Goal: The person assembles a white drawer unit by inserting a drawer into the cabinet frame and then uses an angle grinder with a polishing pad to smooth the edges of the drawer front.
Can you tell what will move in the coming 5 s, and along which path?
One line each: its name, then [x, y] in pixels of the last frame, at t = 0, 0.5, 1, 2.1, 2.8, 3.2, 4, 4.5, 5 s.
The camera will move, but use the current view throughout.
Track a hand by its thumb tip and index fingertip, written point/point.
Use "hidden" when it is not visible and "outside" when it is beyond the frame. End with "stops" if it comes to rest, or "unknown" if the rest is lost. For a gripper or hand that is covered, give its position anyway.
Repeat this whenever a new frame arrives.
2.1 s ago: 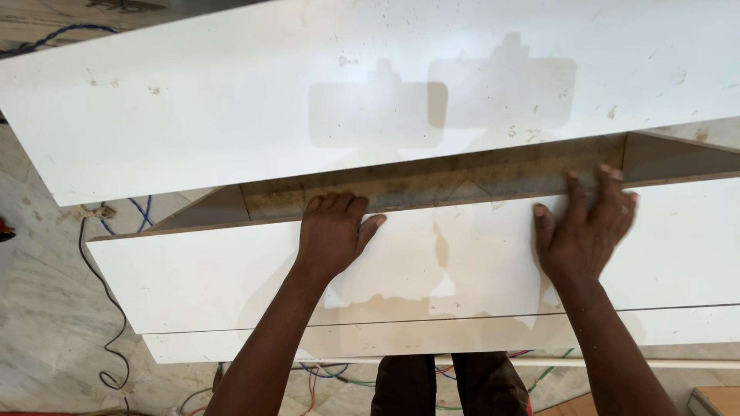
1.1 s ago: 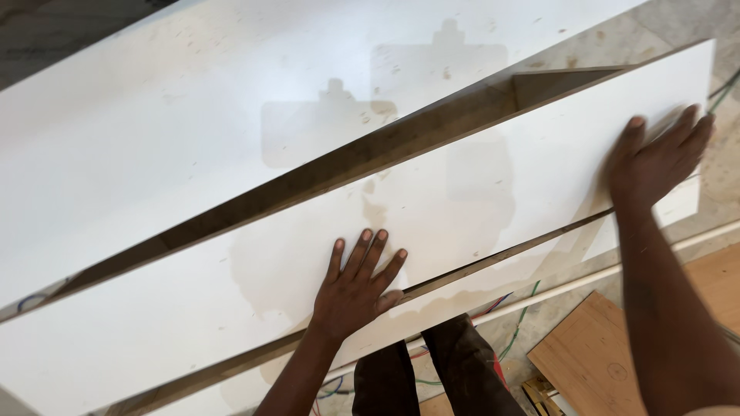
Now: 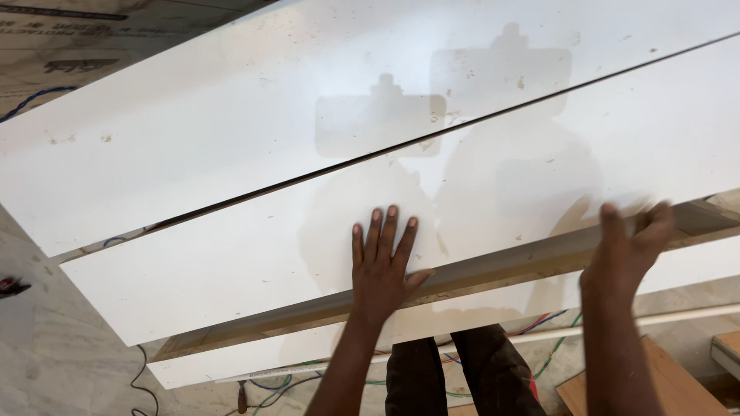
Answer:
white drawer with wide front: [405, 220] [362, 220] [332, 225] [404, 199] stops
white drawer with narrow front: [439, 317] [439, 317] [439, 317] [441, 310] [435, 300] [442, 302] [439, 288] [438, 271] [391, 281]
left hand: [429, 270]/[406, 221] [255, 306]/[258, 300] [252, 294]/[254, 299] [282, 345]/[283, 330] [281, 342]/[275, 333] [278, 341]/[266, 351] [266, 319]/[274, 322] [266, 311]/[265, 314] [173, 332]/[153, 360]
right hand: [611, 207]/[657, 199] [505, 220]/[486, 218] [500, 222]/[484, 214] [558, 288]/[540, 277] [542, 286]/[538, 275] [517, 268]/[522, 275] [528, 257]/[527, 263] [525, 245]/[536, 254] [527, 239]/[527, 228]

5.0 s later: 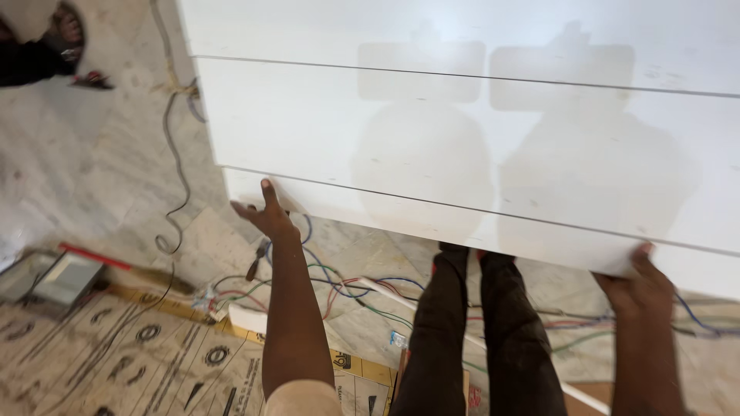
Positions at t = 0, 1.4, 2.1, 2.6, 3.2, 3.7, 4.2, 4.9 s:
white drawer with narrow front: [462, 228] [510, 245] [525, 242] [529, 240] [562, 254] stops
left hand: [269, 179]/[235, 197] [520, 212]/[525, 176] [513, 209]/[521, 177] [517, 220]/[511, 181] [526, 328]/[525, 315] outside unknown
right hand: [641, 243]/[637, 235] outside outside outside [590, 318]/[598, 305] unknown

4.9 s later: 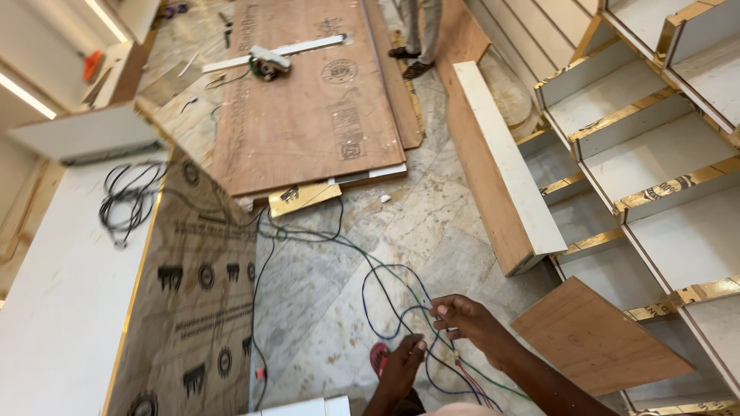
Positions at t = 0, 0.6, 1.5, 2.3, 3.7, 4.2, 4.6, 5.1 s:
white drawer with metal slide rails: [503, 168] [503, 168] [503, 168] [503, 168] [468, 182] [454, 193] [440, 208] [396, 254]
left hand: [423, 343]/[422, 337] [384, 259]/[383, 267] [471, 177]/[466, 177] [477, 112]/[475, 111] [475, 137]/[480, 137] [448, 135]/[453, 136] [441, 131]/[450, 140] [426, 159]/[433, 170]
right hand: [442, 306]/[434, 308] [474, 270]/[485, 274] [556, 208]/[564, 218] [503, 146]/[507, 156] [490, 167]/[493, 175] [458, 165]/[462, 171] [455, 136]/[455, 153] [428, 161]/[422, 178]

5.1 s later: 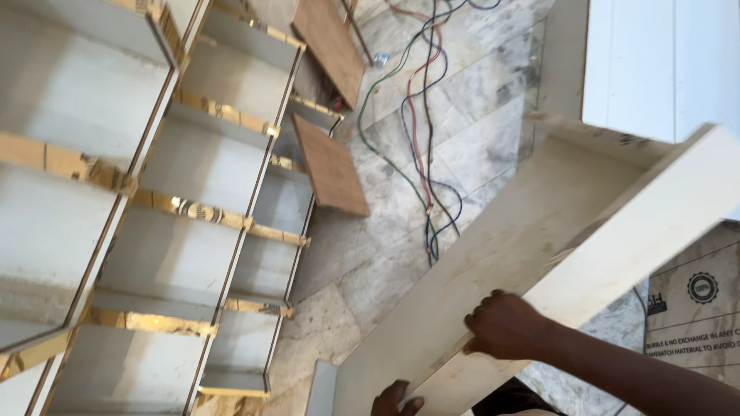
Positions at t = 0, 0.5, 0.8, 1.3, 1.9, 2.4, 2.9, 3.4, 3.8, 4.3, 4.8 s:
white drawer with metal slide rails: [509, 283] [608, 214] [603, 100] outside outside outside outside outside outside outside outside
left hand: [424, 397]/[414, 377] [518, 238]/[501, 230] [534, 129]/[517, 127] outside outside outside outside outside outside outside outside
right hand: [469, 355]/[487, 331] [620, 198]/[658, 187] [637, 76]/[687, 74] outside outside outside outside outside outside outside outside

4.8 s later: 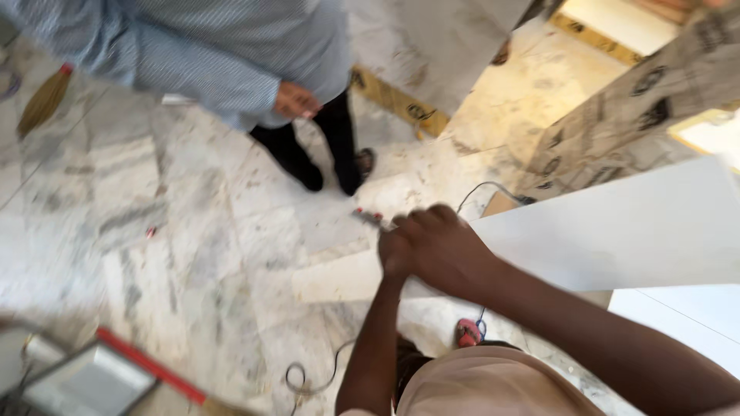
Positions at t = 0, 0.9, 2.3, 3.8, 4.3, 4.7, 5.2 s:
white drawer with metal slide rails: [509, 248] [515, 229] [348, 262] [271, 231] [206, 299] [166, 331] [147, 301]
left hand: [413, 233]/[413, 238] [429, 268]/[391, 211] [119, 235]/[99, 228] [372, 311]/[323, 329] outside outside outside
right hand: [420, 260]/[411, 240] [505, 161]/[517, 176] [259, 189]/[259, 196] [173, 141]/[184, 161] [165, 181]/[173, 187] [164, 253]/[167, 245] [187, 219]/[189, 229]

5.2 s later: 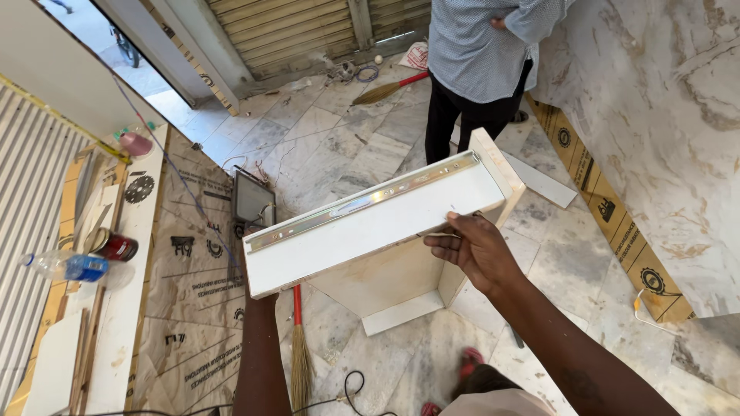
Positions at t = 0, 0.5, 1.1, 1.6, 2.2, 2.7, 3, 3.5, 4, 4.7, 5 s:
white drawer with metal slide rails: [382, 237] [374, 203] [366, 178] [358, 165] [350, 151] [356, 149] [352, 141] [350, 158] [353, 148] [336, 155] [316, 157]
left hand: [268, 238]/[276, 231] [273, 188]/[278, 184] [298, 146]/[302, 143] [255, 123]/[248, 108] [370, 177]/[398, 138] [384, 175]/[407, 131] [367, 180]/[389, 128] [400, 196]/[427, 153] [408, 188]/[426, 145] [293, 170]/[286, 135] [245, 171]/[231, 142]
right hand: [453, 214]/[445, 219] [461, 207]/[439, 217] [423, 203]/[404, 212] [417, 195]/[419, 189] [413, 180]/[415, 174] [427, 168]/[427, 161] [406, 181]/[399, 178] [407, 188]/[443, 160] [412, 185]/[429, 152] [292, 172]/[294, 144] [242, 171]/[235, 149]

